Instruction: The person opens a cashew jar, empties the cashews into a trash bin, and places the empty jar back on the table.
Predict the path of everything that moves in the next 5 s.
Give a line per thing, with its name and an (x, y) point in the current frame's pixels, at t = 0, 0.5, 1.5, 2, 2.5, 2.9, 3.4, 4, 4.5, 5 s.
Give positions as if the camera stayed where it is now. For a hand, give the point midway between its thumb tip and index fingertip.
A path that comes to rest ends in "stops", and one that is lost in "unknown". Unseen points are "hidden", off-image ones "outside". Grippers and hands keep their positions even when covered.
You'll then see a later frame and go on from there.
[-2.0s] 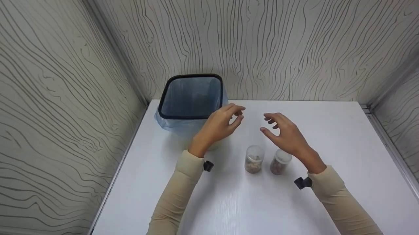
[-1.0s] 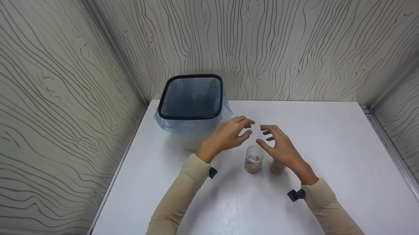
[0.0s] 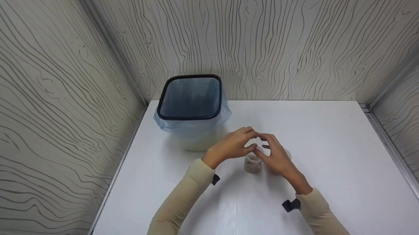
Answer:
left hand: (263, 147) (264, 151) (263, 159) (263, 161) (263, 161) (263, 162) (264, 160) (266, 157) (263, 156) (261, 156)
right hand: (260, 147) (258, 151) (260, 157) (258, 161) (258, 161) (257, 162) (257, 159) (254, 155) (252, 157) (249, 159)

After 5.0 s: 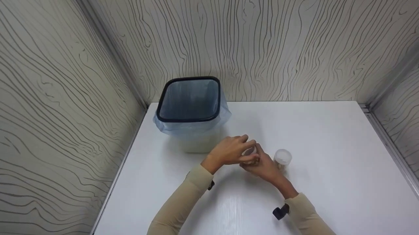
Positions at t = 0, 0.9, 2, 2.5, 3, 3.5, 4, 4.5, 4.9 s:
clear plastic cashew jar: (253, 159) (251, 156) (251, 151) (250, 150) (250, 150) (250, 149) (251, 148) (251, 146) (252, 145)
translucent round jar lid: (249, 151) (247, 149) (246, 144) (246, 145) (245, 144) (245, 143) stops
left hand: (260, 157) (255, 153) (256, 152) (253, 153) (253, 152) (255, 150) stops
right hand: (249, 161) (246, 160) (250, 153) (249, 154) (248, 153) (249, 153) (249, 153) (250, 150) (250, 150)

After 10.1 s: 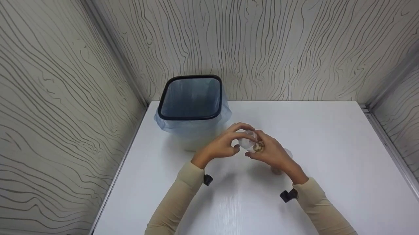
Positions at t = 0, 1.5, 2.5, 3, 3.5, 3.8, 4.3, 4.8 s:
translucent round jar lid: (247, 140) (246, 138) (245, 138) (245, 137) (243, 136) (242, 135) (240, 135) (237, 138)
left hand: (251, 149) (254, 146) (251, 143) (250, 142) (247, 142) (247, 141) (246, 142) (246, 144)

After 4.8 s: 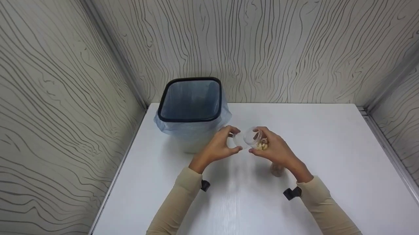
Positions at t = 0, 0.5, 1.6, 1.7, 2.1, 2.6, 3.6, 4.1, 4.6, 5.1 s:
clear plastic cashew jar: (257, 140) (258, 138) (259, 134) (259, 134) (259, 132) (259, 129) (258, 125) (258, 121) (257, 119) (257, 117)
translucent round jar lid: (237, 140) (236, 142) (235, 145) (235, 145) (235, 147) (236, 148) (235, 150) (237, 152) (239, 155) (239, 157)
left hand: (245, 146) (246, 148) (245, 153) (245, 155) (245, 156) (246, 152) (241, 157) (241, 158) (243, 160) (242, 162)
right hand: (256, 146) (257, 144) (258, 141) (258, 141) (258, 139) (258, 135) (258, 131) (258, 129) (257, 126) (257, 125)

